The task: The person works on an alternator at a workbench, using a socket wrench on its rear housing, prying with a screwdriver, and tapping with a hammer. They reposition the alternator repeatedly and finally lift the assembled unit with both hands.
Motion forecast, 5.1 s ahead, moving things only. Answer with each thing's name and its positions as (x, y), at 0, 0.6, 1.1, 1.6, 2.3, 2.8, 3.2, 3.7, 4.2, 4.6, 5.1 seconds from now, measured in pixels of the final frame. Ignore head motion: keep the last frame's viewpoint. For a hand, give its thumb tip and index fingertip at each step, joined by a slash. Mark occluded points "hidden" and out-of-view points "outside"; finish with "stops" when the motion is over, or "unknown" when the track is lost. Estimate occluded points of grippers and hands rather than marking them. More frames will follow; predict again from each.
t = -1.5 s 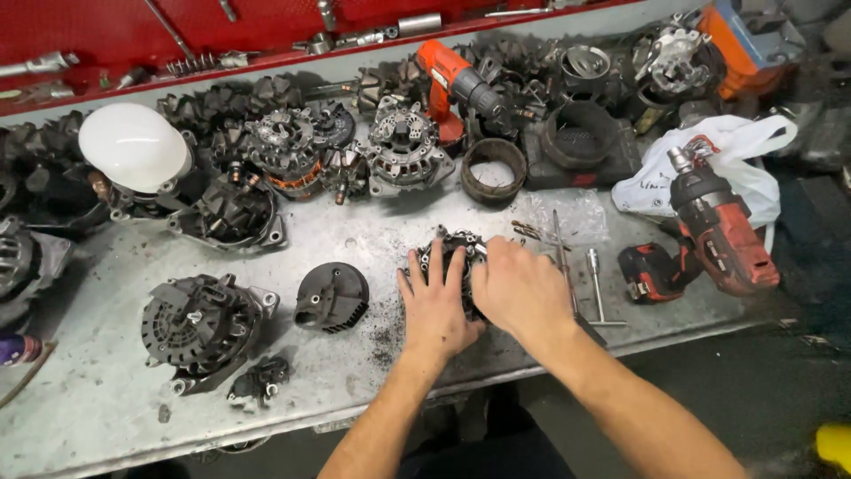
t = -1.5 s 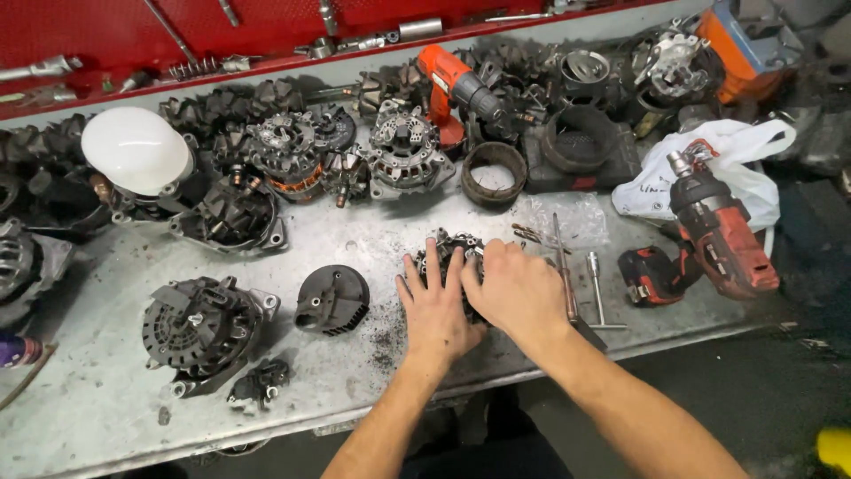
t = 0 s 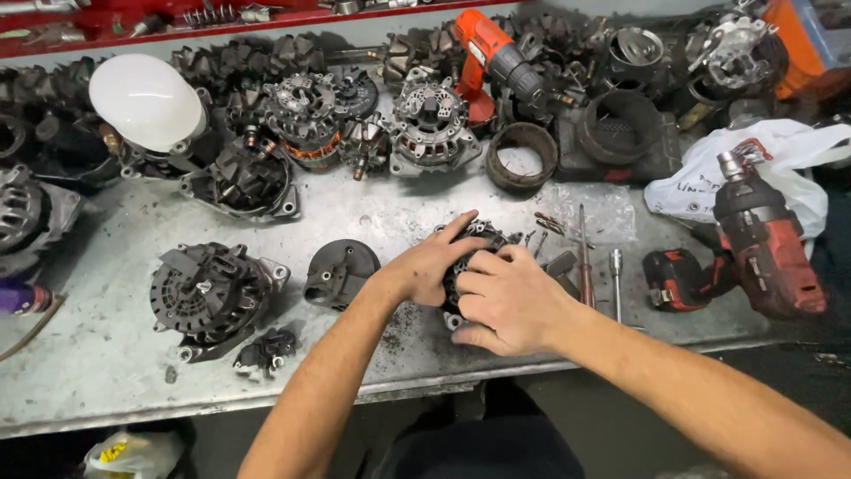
steel T-handle socket wrench: hidden (454, 324) (465, 278) (470, 286) (481, 286) (484, 284) (479, 286) (467, 275) (472, 279) (488, 302) (641, 358)
left hand: (436, 289)/(488, 243) (467, 328)/(485, 316) (469, 285)/(457, 283) (471, 304)/(471, 291) (465, 311)/(478, 293) (480, 301)/(478, 277) (477, 301)/(482, 280) (479, 296)/(478, 284) (457, 306)/(468, 285) (462, 325)/(469, 281) (490, 298)/(495, 291)
right hand: (448, 337)/(480, 315) (474, 319)/(448, 310) (452, 314)/(459, 279) (470, 296)/(468, 270) (475, 297)/(470, 259) (476, 295)/(470, 257) (470, 302)/(472, 259) (463, 296)/(467, 257) (450, 301)/(469, 247) (469, 294)/(463, 267) (652, 309)/(647, 320)

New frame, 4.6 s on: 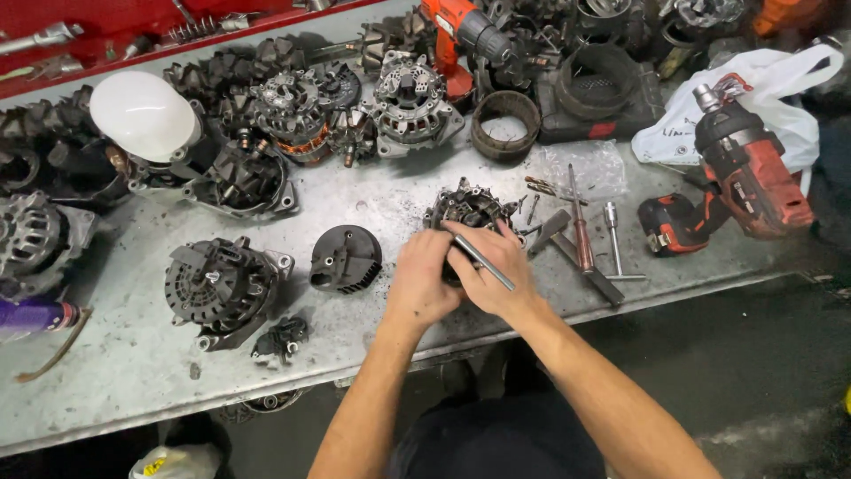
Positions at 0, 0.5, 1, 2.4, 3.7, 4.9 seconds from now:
dark alternator with exposed rear housing: (471, 226) (469, 231) (470, 226) (457, 242) (445, 260) (439, 247)
steel T-handle socket wrench: (476, 258) (629, 291) (610, 324) (540, 195) (534, 199) (534, 199)
left hand: (457, 287)/(456, 241) (479, 256)/(482, 248) (470, 261)/(463, 272) (421, 231)/(400, 205) (413, 258)/(410, 244) unknown
right hand: (455, 251)/(446, 227) (636, 242)/(632, 253) (613, 286)/(597, 280) (540, 211)/(535, 199) (487, 291)/(488, 270) outside

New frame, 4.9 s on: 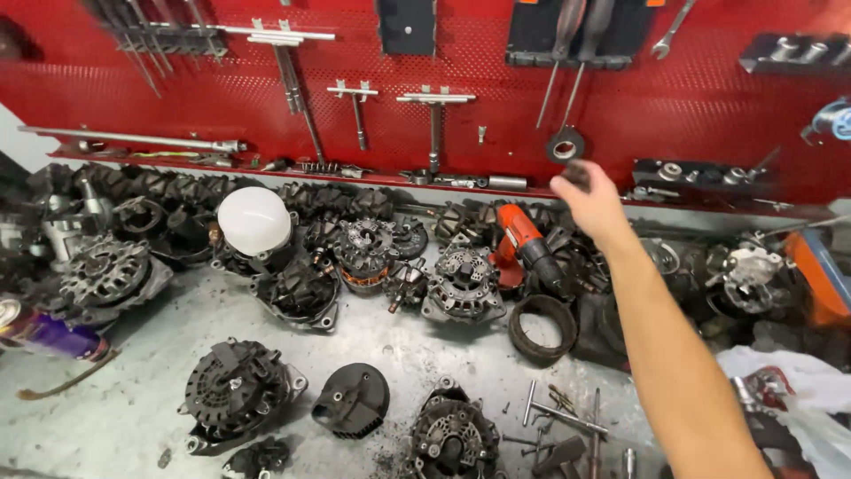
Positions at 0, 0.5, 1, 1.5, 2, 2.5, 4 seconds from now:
dark alternator with exposed rear housing: (452, 436) (452, 436) (452, 436) (465, 450) (453, 447) (457, 446) (459, 443)
long black-handled screwdriver: (585, 56) (582, 69) (631, 229) outside outside outside outside
right hand: (552, 183)/(570, 164) (586, 69)/(566, 94) (612, 210)/(598, 214) outside outside outside outside

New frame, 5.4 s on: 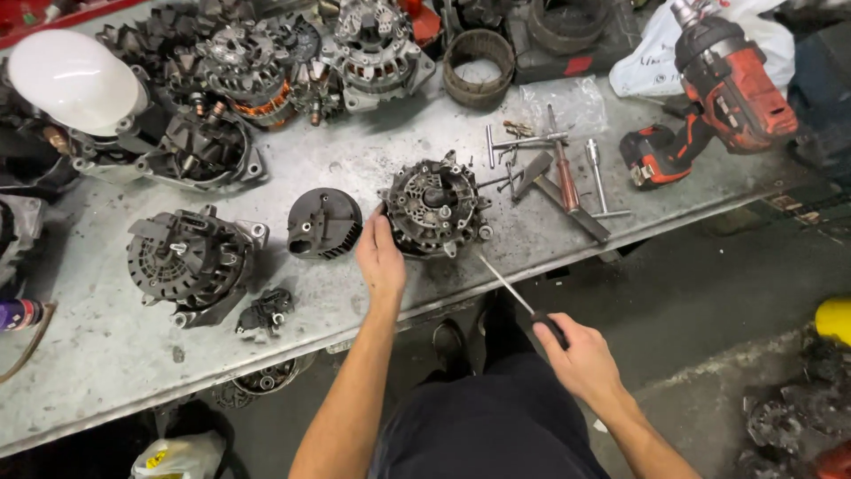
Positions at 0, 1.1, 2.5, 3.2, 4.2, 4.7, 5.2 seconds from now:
long black-handled screwdriver: (535, 315) (527, 322) (516, 322) (519, 320) (532, 306) (539, 301) (519, 288)
left hand: (382, 221)/(383, 205) (379, 206)/(382, 189) (380, 203)/(391, 182) (384, 205)/(395, 180) (387, 203)/(393, 182) (389, 189)/(397, 175) (382, 200)/(385, 186)
right hand: (542, 330)/(546, 323) (532, 341)/(537, 336) (520, 338)/(519, 329) (526, 327)/(525, 350) (540, 304)/(543, 339) (538, 312)/(540, 327) (508, 301)/(519, 321)

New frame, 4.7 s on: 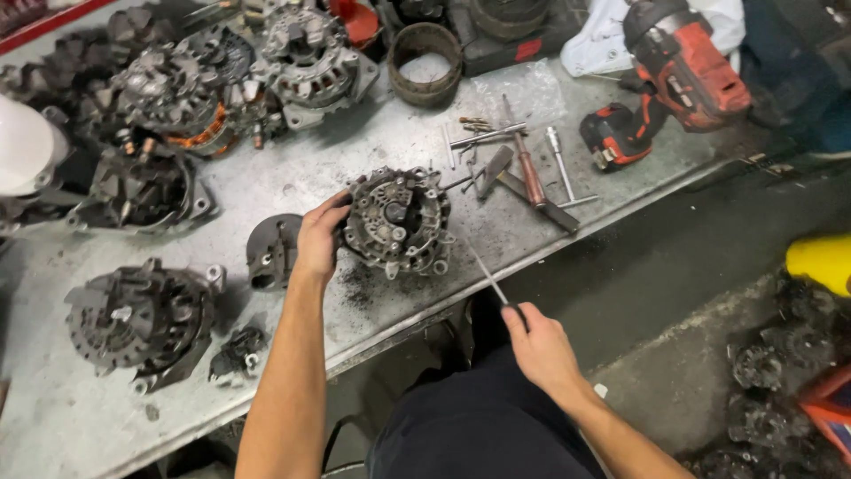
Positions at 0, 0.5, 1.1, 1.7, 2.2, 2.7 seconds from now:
long black-handled screwdriver: (507, 303) (485, 294) (498, 277) (469, 202) (450, 188) (426, 176)
left hand: (339, 211)/(347, 193) (334, 223)/(336, 206) (338, 192)/(350, 201) (299, 198)/(331, 170) (319, 239)/(338, 211) (341, 233)/(341, 212)
right hand: (508, 315)/(513, 327) (476, 308)/(490, 326) (491, 295)/(510, 310) (469, 220)/(493, 219) (447, 235)/(448, 214) (434, 267)/(410, 162)

